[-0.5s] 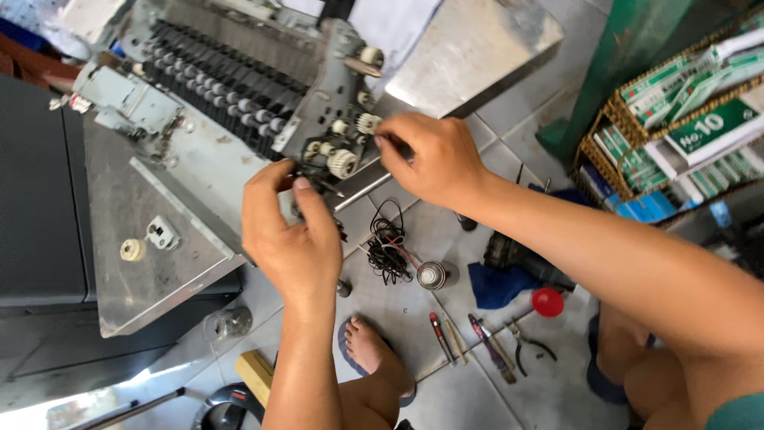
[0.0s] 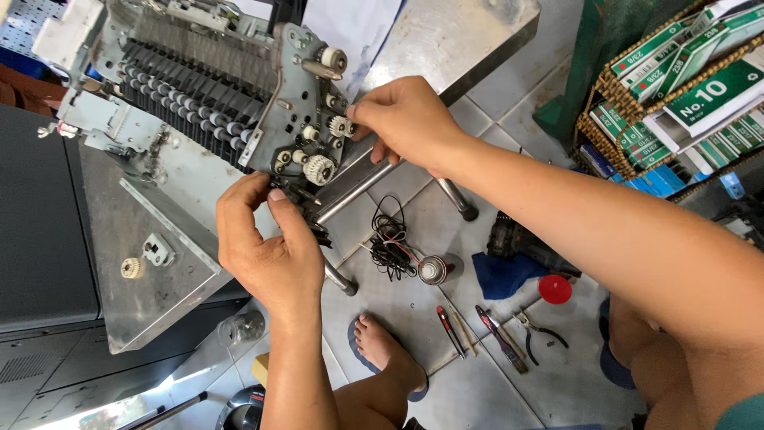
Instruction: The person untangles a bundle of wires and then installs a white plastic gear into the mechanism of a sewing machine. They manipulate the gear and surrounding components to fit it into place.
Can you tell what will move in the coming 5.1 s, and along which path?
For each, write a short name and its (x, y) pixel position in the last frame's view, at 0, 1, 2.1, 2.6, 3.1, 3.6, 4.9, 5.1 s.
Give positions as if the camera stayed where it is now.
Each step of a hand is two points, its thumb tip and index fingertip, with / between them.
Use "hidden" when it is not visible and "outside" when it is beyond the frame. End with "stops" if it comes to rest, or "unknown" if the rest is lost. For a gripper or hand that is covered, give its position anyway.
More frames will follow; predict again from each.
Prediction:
left hand: (272, 193)/(267, 180) (255, 207)/(244, 193) (262, 204)/(253, 192) (260, 210)/(252, 193) (260, 216)/(254, 200) (270, 217)/(252, 202) (321, 188)/(256, 175) (321, 189)/(256, 176)
right hand: (355, 112)/(355, 125) (359, 107)/(368, 136) (357, 110)/(361, 142) (355, 113)/(363, 139) (372, 109)/(380, 137) (352, 155)/(343, 139) (344, 152)/(335, 147) (346, 150)/(338, 148)

